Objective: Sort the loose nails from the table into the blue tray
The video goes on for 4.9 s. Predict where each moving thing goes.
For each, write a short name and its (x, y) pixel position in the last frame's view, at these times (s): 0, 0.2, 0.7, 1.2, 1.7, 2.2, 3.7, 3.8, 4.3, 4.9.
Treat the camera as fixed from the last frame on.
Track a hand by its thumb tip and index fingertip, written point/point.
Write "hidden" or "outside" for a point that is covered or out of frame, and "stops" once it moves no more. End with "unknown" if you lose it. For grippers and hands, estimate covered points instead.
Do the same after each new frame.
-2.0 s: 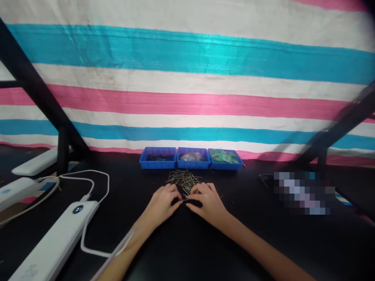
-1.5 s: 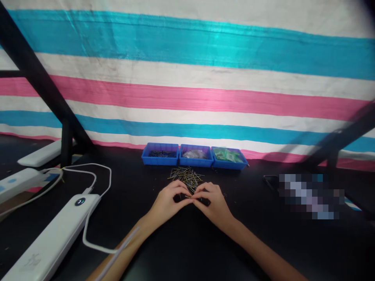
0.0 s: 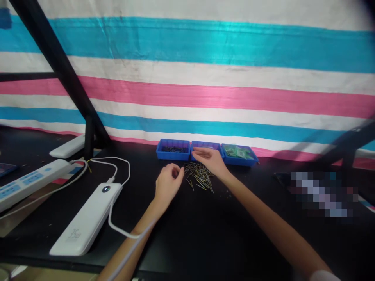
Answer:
thin metal nail: hidden hidden (203, 186) (213, 189) (212, 191) (208, 184) hidden hidden hidden hidden
left hand: (183, 170)/(181, 174) (192, 181)/(183, 188) (202, 189)/(201, 190) (212, 193)/(212, 188) (213, 196)/(215, 196) (207, 184)/(207, 185) (204, 186)/(205, 179) (206, 186)/(205, 178) (209, 188)/(209, 187) (206, 187)/(206, 186)
right hand: (194, 156)/(192, 149) (202, 185)/(200, 181) (207, 186)/(201, 184) (217, 189)/(212, 188) (216, 191)/(213, 192) (211, 186)/(209, 187) (216, 181)/(211, 177) (216, 182)/(210, 178) (213, 188)/(207, 176) (212, 189)/(210, 191)

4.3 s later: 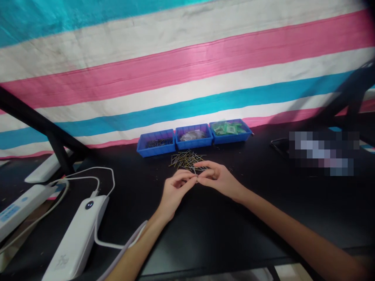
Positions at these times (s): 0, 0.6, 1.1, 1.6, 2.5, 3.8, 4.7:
thin metal nail: (196, 175) (194, 177) (196, 174) (170, 145) hidden hidden hidden
thin metal nail: hidden hidden hidden hidden (192, 175) (195, 177) (181, 156)
left hand: (195, 180)/(197, 178) (192, 179)/(192, 178) (193, 179)/(194, 178) (159, 166)/(157, 157) (192, 177)/(194, 175) (194, 179)/(195, 178) (176, 170)/(180, 166)
right hand: (199, 180)/(194, 166) (198, 180)/(198, 182) (198, 173)/(198, 174) (174, 145)/(170, 140) (208, 165)/(201, 160) (200, 180)/(199, 182) (182, 157)/(181, 155)

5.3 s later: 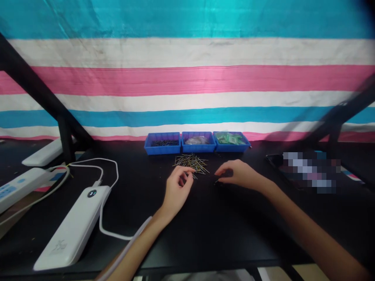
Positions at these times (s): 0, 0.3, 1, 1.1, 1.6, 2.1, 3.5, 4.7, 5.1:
thin metal nail: (216, 181) (205, 175) (200, 180) (201, 179) (200, 176) (200, 176) hidden hidden hidden
thin metal nail: hidden hidden hidden hidden hidden hidden (205, 172) (202, 184) (200, 184)
left hand: (191, 174)/(195, 172) (192, 174)/(196, 173) (207, 187)/(206, 186) (206, 187)/(205, 186) (199, 179)/(198, 178) (198, 177)/(198, 176) (189, 173)/(191, 180) (204, 182)/(202, 186) (202, 182)/(200, 183)
right hand: (220, 180)/(216, 176) (210, 177)/(206, 178) (204, 180)/(198, 180) (205, 179)/(199, 180) (204, 180)/(199, 177) (203, 179)/(201, 181) (210, 174)/(206, 174) (202, 187)/(206, 179) (199, 190)/(198, 194)

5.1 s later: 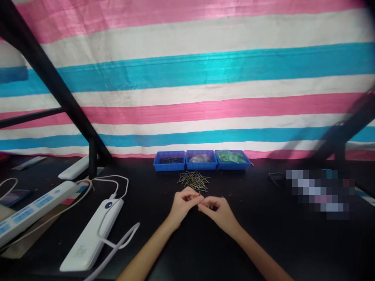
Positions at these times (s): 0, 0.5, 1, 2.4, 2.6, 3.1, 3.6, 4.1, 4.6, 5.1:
thin metal nail: (200, 201) (200, 193) (182, 167) hidden hidden hidden hidden hidden hidden hidden
thin metal nail: hidden hidden hidden (205, 183) (204, 183) (203, 183) (201, 186) (205, 184) (195, 176) (192, 175)
left hand: (202, 199)/(201, 201) (199, 196)/(197, 196) (176, 180)/(179, 179) (204, 185)/(200, 181) (204, 184)/(203, 183) (203, 184)/(204, 184) (203, 185)/(202, 184) (205, 188)/(205, 188) (192, 180)/(191, 171) (200, 191)/(203, 187)
right hand: (199, 207)/(199, 212) (201, 194)/(199, 192) (184, 165)/(183, 166) (206, 183)/(207, 179) (206, 184)/(206, 178) (202, 188)/(201, 182) (201, 189)/(199, 193) (206, 182)/(205, 184) (198, 177)/(195, 176) (194, 178)/(192, 175)

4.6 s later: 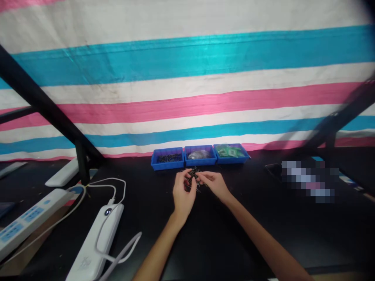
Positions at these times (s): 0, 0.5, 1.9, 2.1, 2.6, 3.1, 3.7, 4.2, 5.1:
thin metal nail: hidden hidden (208, 182) (208, 177) (203, 183) (202, 181) (204, 180) (205, 187) (197, 182)
left hand: (194, 179)/(192, 170) (203, 190)/(206, 186) (203, 187)/(205, 193) (203, 184)/(204, 186) (203, 184)/(203, 182) (201, 181)/(200, 179) (203, 184)/(201, 180) (209, 190)/(208, 190) (196, 179)/(194, 182)
right hand: (200, 175)/(196, 174) (195, 176)/(193, 172) (210, 182)/(210, 184) (210, 179)/(210, 180) (205, 187)/(205, 189) (205, 184)/(204, 185) (207, 181)/(205, 181) (205, 185)/(203, 185) (199, 184)/(198, 185)

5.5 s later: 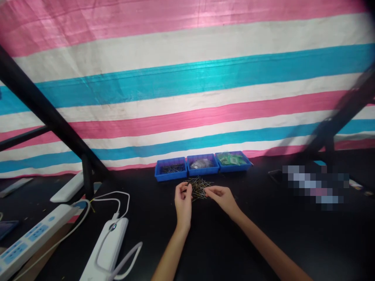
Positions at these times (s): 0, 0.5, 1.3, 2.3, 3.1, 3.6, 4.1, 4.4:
thin metal nail: (204, 189) (195, 181) hidden hidden hidden hidden hidden hidden
thin metal nail: hidden hidden (192, 202) (204, 189) (202, 187) (200, 189) (207, 182) (186, 173)
left hand: (191, 185)/(188, 184) (178, 185)/(176, 182) (186, 188)/(186, 185) (205, 194)/(203, 195) (200, 190)/(200, 189) (199, 189)/(196, 189) (192, 198)/(189, 187) (188, 194)/(186, 188)
right hand: (206, 191)/(204, 191) (198, 185)/(196, 183) (197, 204)/(191, 203) (206, 188)/(203, 186) (204, 190)/(202, 189) (204, 192)/(201, 192) (210, 182)/(206, 181) (189, 176)/(186, 171)

